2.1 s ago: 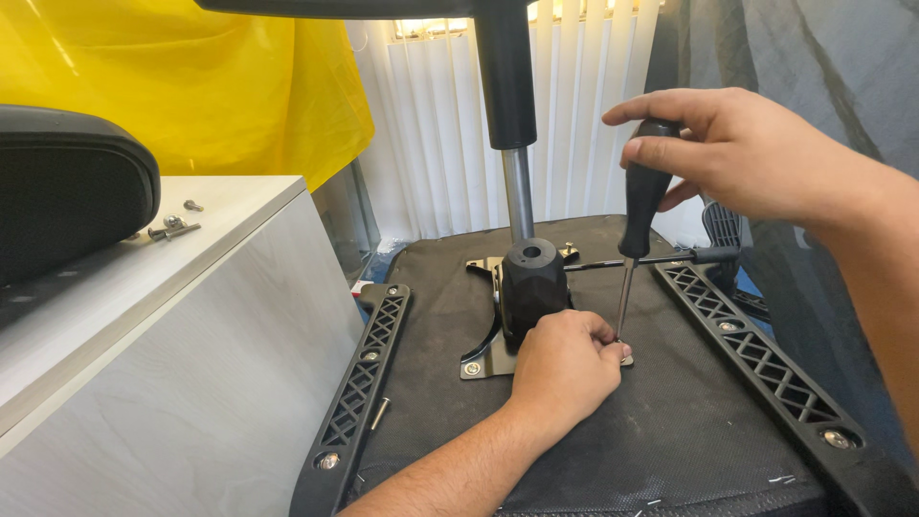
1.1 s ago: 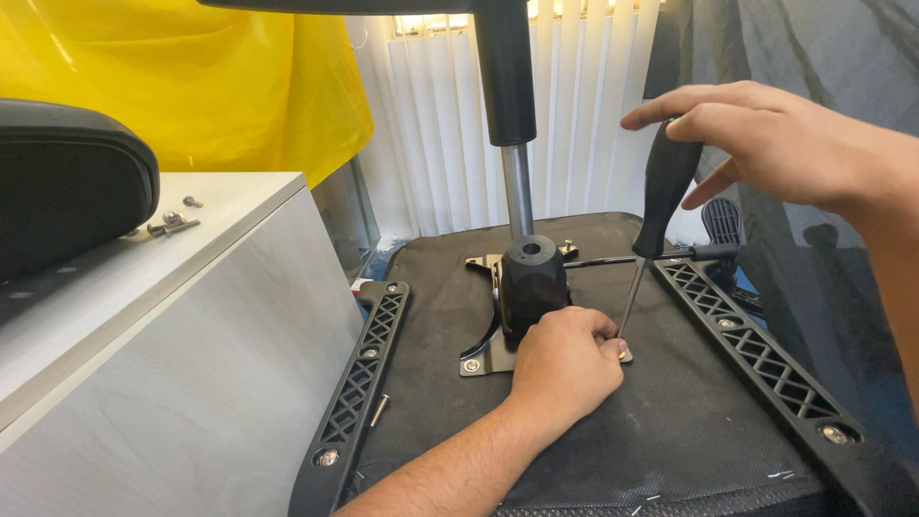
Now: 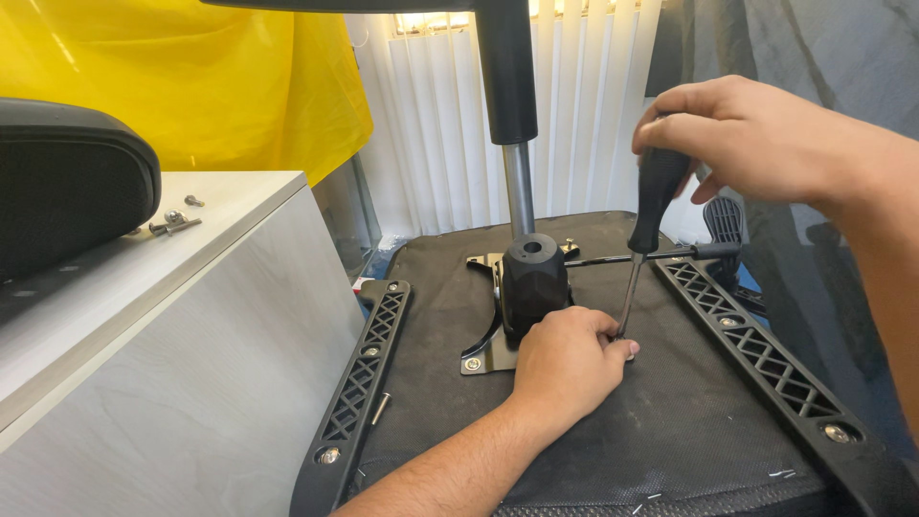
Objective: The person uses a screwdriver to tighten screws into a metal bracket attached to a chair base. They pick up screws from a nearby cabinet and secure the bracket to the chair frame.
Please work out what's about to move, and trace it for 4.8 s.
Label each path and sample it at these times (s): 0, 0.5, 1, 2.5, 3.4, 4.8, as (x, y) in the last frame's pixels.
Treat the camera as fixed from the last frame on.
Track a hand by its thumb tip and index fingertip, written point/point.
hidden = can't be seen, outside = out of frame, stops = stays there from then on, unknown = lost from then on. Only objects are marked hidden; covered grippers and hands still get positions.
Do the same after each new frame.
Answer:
black-handled screwdriver: (648, 224) (647, 225) (645, 225) (634, 225) (629, 223) (583, 234)
right hand: (645, 128)/(635, 139) (642, 155)/(668, 151) (612, 149)/(633, 152) (604, 158)/(615, 159) (616, 160)/(581, 147) (549, 201)/(534, 179)

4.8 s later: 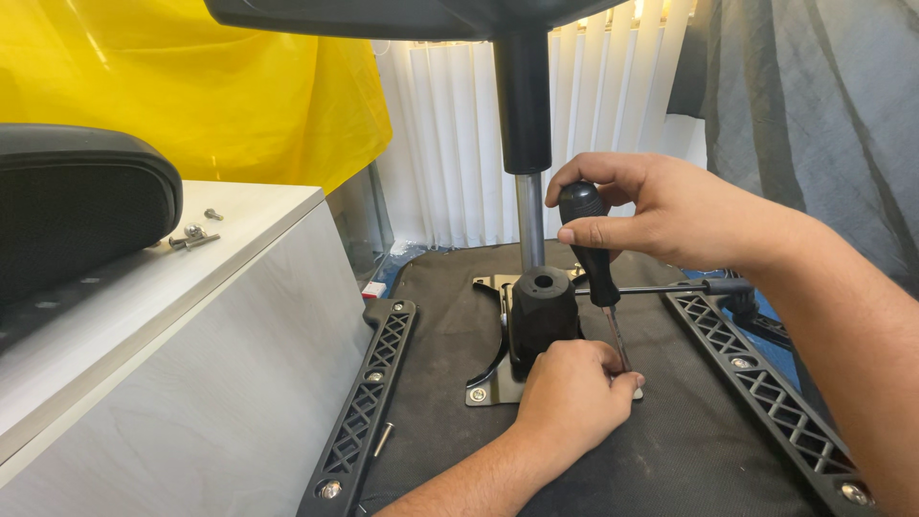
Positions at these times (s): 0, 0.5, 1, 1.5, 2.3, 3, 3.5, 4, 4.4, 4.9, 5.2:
black-handled screwdriver: (597, 273) (583, 273) (601, 258) (617, 257) (632, 254) (638, 253) (634, 253) stops
left hand: (638, 379)/(622, 379) (642, 381)/(623, 385) (543, 280)/(529, 310) (500, 212)/(512, 248) (509, 216)/(527, 246) (508, 216)/(526, 249) (508, 215)/(526, 248) (503, 217)/(520, 249) stops
right hand: (564, 238)/(549, 212) (539, 240)/(533, 202) (573, 212)/(565, 187) (578, 215)/(577, 175) (608, 209)/(621, 187) (624, 182)/(603, 181) (613, 188)/(634, 190) (603, 199)/(586, 182) (617, 183)/(584, 165) (599, 195)/(609, 194) (627, 200)/(595, 183)

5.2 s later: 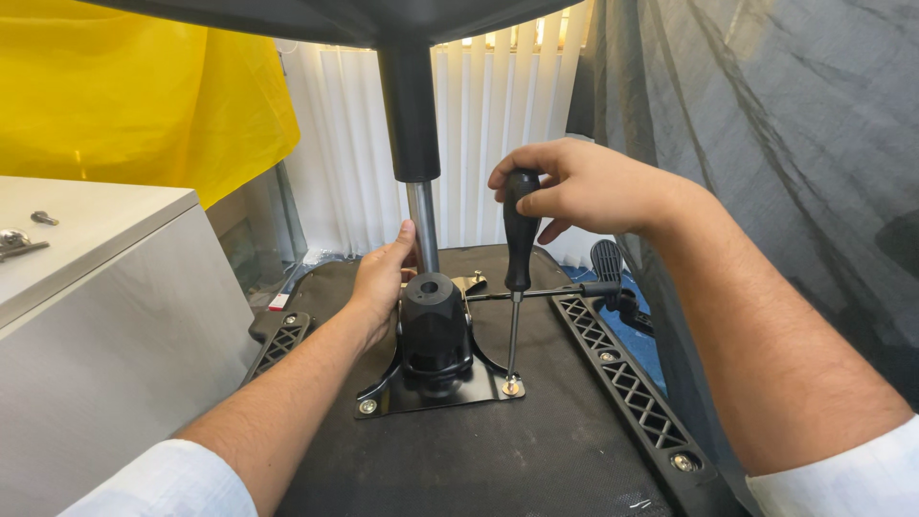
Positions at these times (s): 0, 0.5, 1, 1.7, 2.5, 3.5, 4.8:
black-handled screwdriver: (518, 261) (522, 259) (525, 263) (537, 265) (531, 266) (523, 263) (521, 271)
left hand: (407, 221)/(430, 255) (408, 221)/(410, 231) (488, 294)/(486, 277) (488, 322)/(485, 316) (523, 389)/(501, 381) (521, 383)/(515, 376) (531, 388)/(511, 388)
right hand: (515, 209)/(488, 191) (504, 194)/(518, 189) (497, 202)/(511, 206) (513, 214)/(532, 207) (511, 204)/(528, 210) (510, 203)/(483, 174) (506, 205)/(483, 193)

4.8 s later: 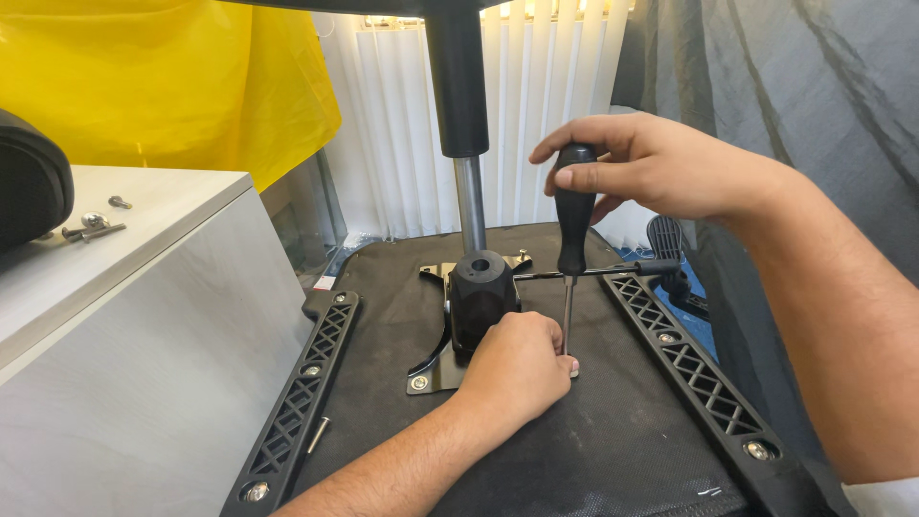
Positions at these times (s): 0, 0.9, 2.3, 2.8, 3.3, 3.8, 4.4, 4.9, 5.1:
right hand: (559, 176)/(531, 167) (562, 156)/(529, 150) (573, 184)/(584, 184) (548, 194)/(562, 186) (550, 192)/(567, 187) (532, 196)/(551, 182) (543, 196)/(565, 190) (529, 197)/(539, 186) (530, 182)/(542, 184)

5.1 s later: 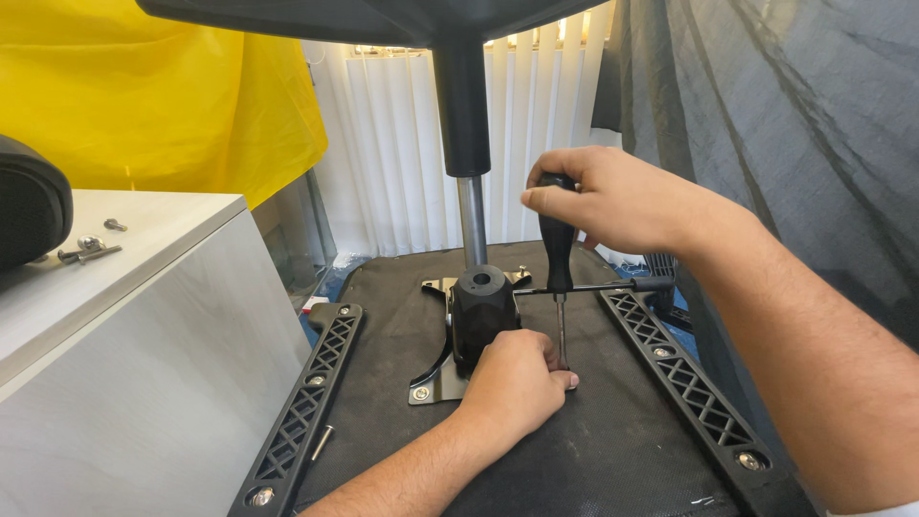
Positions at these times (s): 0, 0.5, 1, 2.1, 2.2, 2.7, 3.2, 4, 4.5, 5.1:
black-handled screwdriver: (559, 264) (568, 266) (562, 268) (570, 267) (575, 266) (580, 265) (577, 267) (564, 269) (572, 270) (573, 268)
right hand: (529, 199)/(540, 201) (529, 207)/(546, 200) (536, 212)/(527, 184) (555, 202)/(528, 183) (546, 207)/(548, 187) (564, 203)/(553, 187) (567, 205)/(534, 192) (524, 217)/(543, 207) (549, 217)/(543, 202) (562, 205)/(538, 182)

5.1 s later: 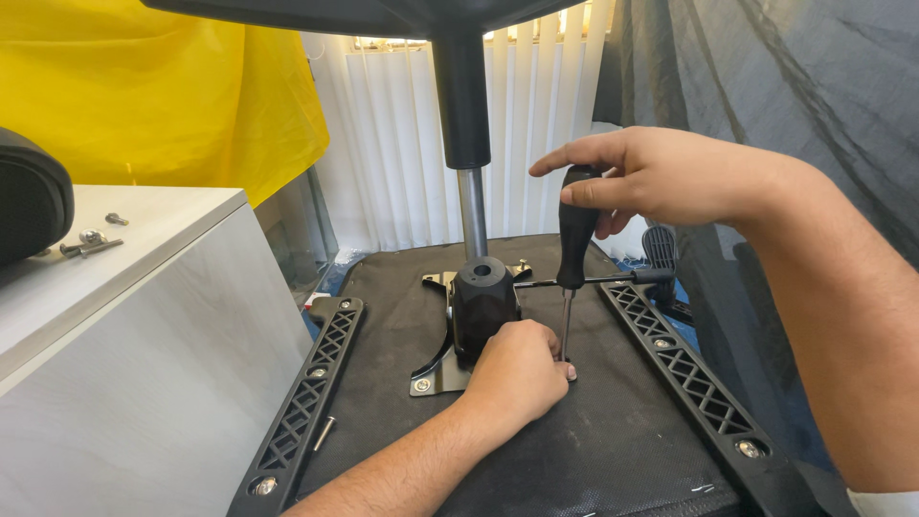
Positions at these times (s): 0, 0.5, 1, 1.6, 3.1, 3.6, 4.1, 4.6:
right hand: (562, 197)/(538, 175) (570, 206)/(545, 159) (585, 196)/(548, 186) (562, 202)/(541, 187) (564, 199)/(587, 198) (538, 208)/(531, 172) (540, 207)/(522, 185) (536, 199)/(498, 171)

